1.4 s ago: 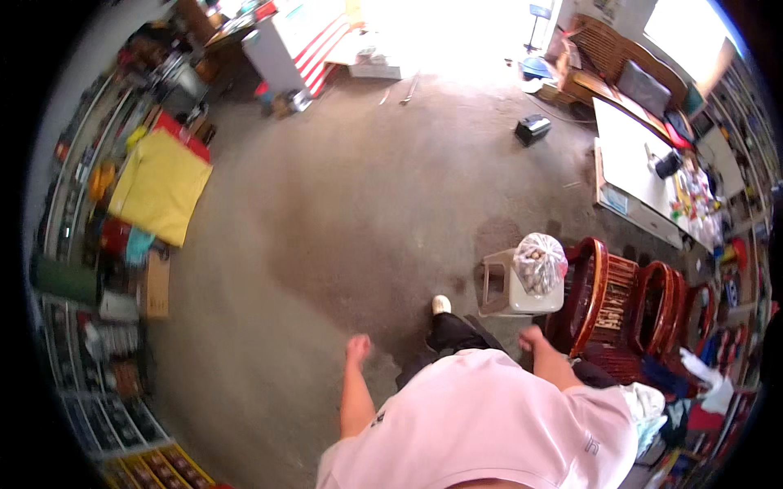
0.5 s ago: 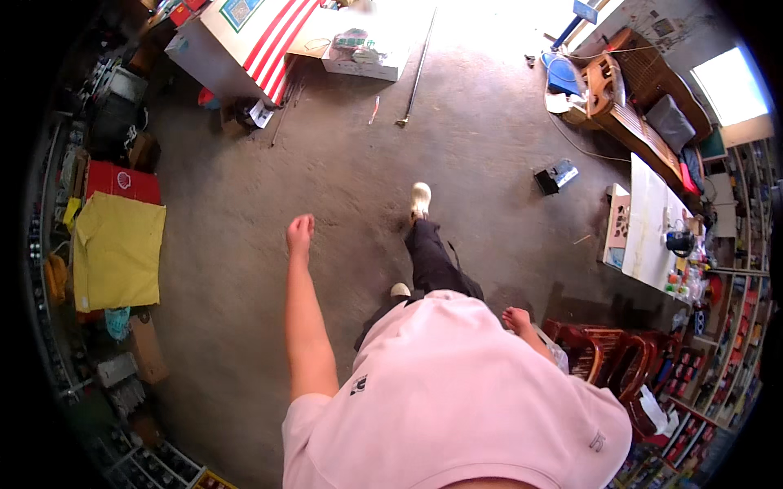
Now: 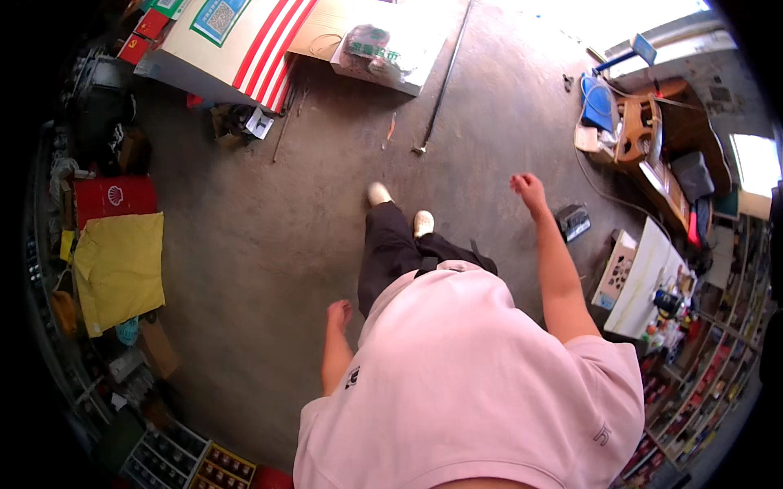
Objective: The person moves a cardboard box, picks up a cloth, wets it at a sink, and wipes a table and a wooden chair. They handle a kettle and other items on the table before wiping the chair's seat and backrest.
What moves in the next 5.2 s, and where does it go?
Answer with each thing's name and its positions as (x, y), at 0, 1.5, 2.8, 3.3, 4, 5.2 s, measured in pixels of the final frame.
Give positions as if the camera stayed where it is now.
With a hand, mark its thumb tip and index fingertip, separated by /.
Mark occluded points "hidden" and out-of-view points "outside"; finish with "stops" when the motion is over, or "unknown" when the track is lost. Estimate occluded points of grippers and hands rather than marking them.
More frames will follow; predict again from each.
white cardboard box: (391, 49) (391, 49) (391, 42) (392, 44) (374, 38) (364, 98)
plastic bag with green lettering: (378, 49) (378, 49) (378, 49) (378, 52) (366, 50) (383, 90)
left hand: (344, 301)/(346, 301) (313, 139)/(317, 141) (286, 53)/(281, 62) (336, 51)/(335, 49) (327, 76)/(327, 78) (376, 174)/(379, 182)
right hand: (515, 176)/(512, 182) (503, 117)/(503, 122) (447, 73)/(442, 80) (447, 71)/(439, 80) (438, 96)/(438, 102) (355, 151)/(357, 154)

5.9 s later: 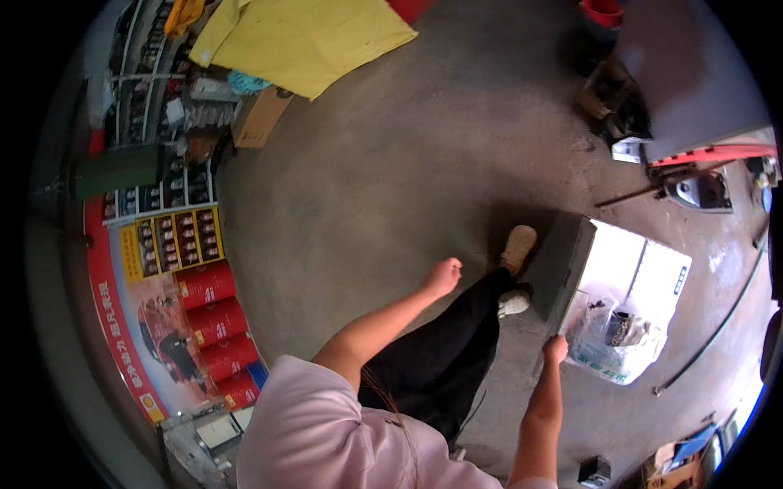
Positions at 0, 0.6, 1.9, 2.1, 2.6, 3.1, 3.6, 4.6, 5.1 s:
white cardboard box: (620, 293) (612, 237) (546, 256) (549, 253) (550, 254) (548, 248) (535, 163) (521, 139) (521, 139)
plastic bag with green lettering: (614, 336) hidden (534, 292) (538, 293) (537, 298) (538, 294) (500, 194) (481, 149) (481, 149)
left hand: (459, 269)/(458, 267) (436, 309)/(445, 305) (358, 355)/(366, 355) (361, 349)/(371, 348) (342, 268)/(352, 253) (318, 219)/(323, 219) (320, 211)/(325, 215) (401, 162)/(398, 153) (399, 206)/(400, 202)
right hand: (554, 333)/(553, 337) (526, 297)/(526, 299) (467, 272)/(469, 274) (469, 276)/(473, 278) (479, 258)/(486, 270) (471, 252)/(474, 262) (464, 121)/(470, 135) (505, 260)/(503, 262) (548, 313)/(542, 314)

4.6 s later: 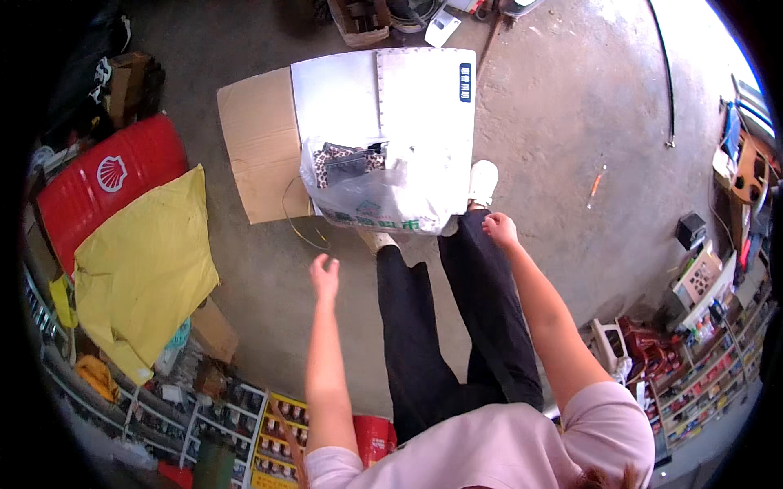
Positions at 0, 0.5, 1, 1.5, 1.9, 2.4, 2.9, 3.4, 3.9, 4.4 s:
left hand: (334, 259)/(323, 254) (377, 295)/(373, 290) (419, 286)/(421, 283) (449, 258)/(447, 257) (616, 227)/(610, 226) (687, 170)/(685, 176) (692, 225)/(690, 222) (675, 282)/(675, 279) (644, 316)/(644, 312) (617, 305)/(618, 300)
right hand: (486, 218)/(485, 219) (561, 215)/(556, 220) (569, 300)/(565, 305) (612, 307)/(605, 312) (694, 254)/(688, 254) (713, 239)/(710, 240) (736, 179)/(736, 185) (739, 148)/(735, 145) (726, 192)/(723, 190) (721, 177)/(719, 176)

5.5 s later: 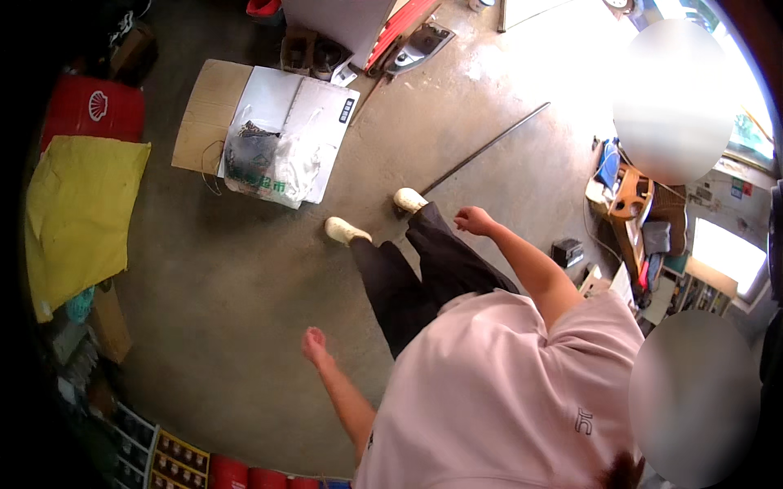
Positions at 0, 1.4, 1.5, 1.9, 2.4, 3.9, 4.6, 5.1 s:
long black metal rod: (483, 149) (437, 176) (437, 174) (437, 177) (421, 138) (387, 121) stops
left hand: (307, 333)/(310, 329) (369, 221)/(366, 217) (367, 219)/(366, 216) (368, 219)/(368, 216) (362, 205)/(361, 200) (323, 235)/(324, 235) (310, 174)/(300, 176) (299, 168)/(295, 165)
right hand: (454, 219)/(456, 222) (433, 178)/(433, 187) (434, 172)/(434, 180) (445, 168)/(446, 178) (425, 132)/(430, 140) (299, 155)/(295, 142) (307, 153)/(304, 146) (311, 146)/(317, 142)

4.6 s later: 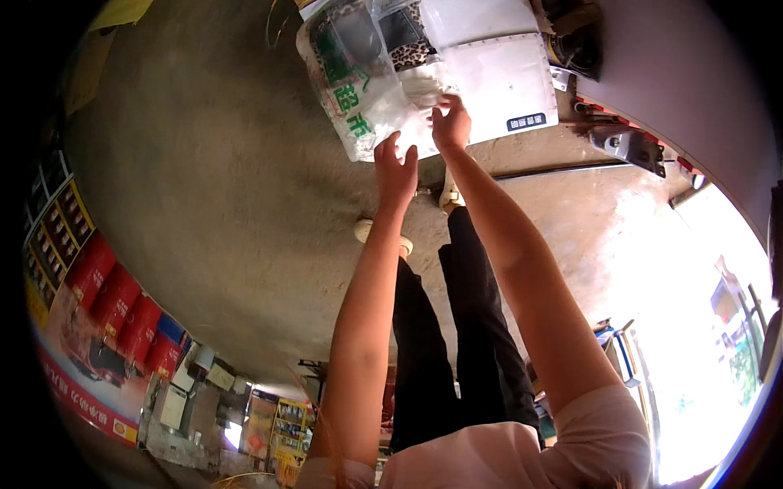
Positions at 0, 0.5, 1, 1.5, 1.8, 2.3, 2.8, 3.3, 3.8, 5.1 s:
plastic bag with green lettering: (373, 73) (374, 77) (377, 76) (380, 101) stops
white cloth: (422, 88) (416, 96) (474, 113) (416, 271) (300, 387) (245, 414) (232, 388) (232, 407) (214, 399) (270, 431)
left hand: (412, 149)/(397, 132) (408, 122)/(407, 110) (402, 149)/(400, 124) (337, 290)/(387, 262) (279, 355)/(279, 346) (243, 393)/(238, 377) (232, 377)/(227, 372) (233, 402)/(230, 400) (222, 410)/(220, 407) (297, 428)/(299, 427)
right hand: (434, 110)/(441, 97) (450, 112)/(460, 115) (542, 109)/(535, 105) (469, 284)/(437, 249) (349, 418)/(344, 411) (260, 450)/(258, 447) (212, 390)/(216, 383) (227, 411)/(228, 407) (203, 391)/(206, 389) (272, 433)/(274, 431)

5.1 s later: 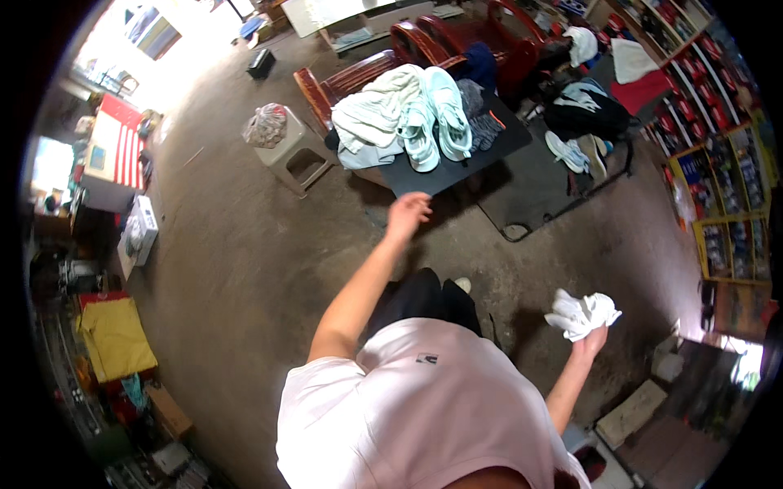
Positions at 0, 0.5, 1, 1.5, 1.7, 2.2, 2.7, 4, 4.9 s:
white cloth: (582, 314) (563, 300) (555, 261) (551, 305) (560, 316) (631, 324) (673, 303) (722, 294) (734, 290)
cream and gray towels: (371, 117) (375, 116) (350, 63) outside outside (703, 171) (717, 198) (741, 215) (734, 230)
left hand: (424, 207)/(427, 201) (349, 149)/(335, 156) (296, 9)/(310, 4) unknown
right hand: (602, 305)/(595, 298) (598, 286)/(590, 279) (589, 250)/(577, 242) (585, 312)/(575, 297) (588, 329)/(581, 314) (643, 336)/(641, 324) (681, 315)/(679, 306) (726, 306)/(724, 302) (737, 297)/(734, 294)

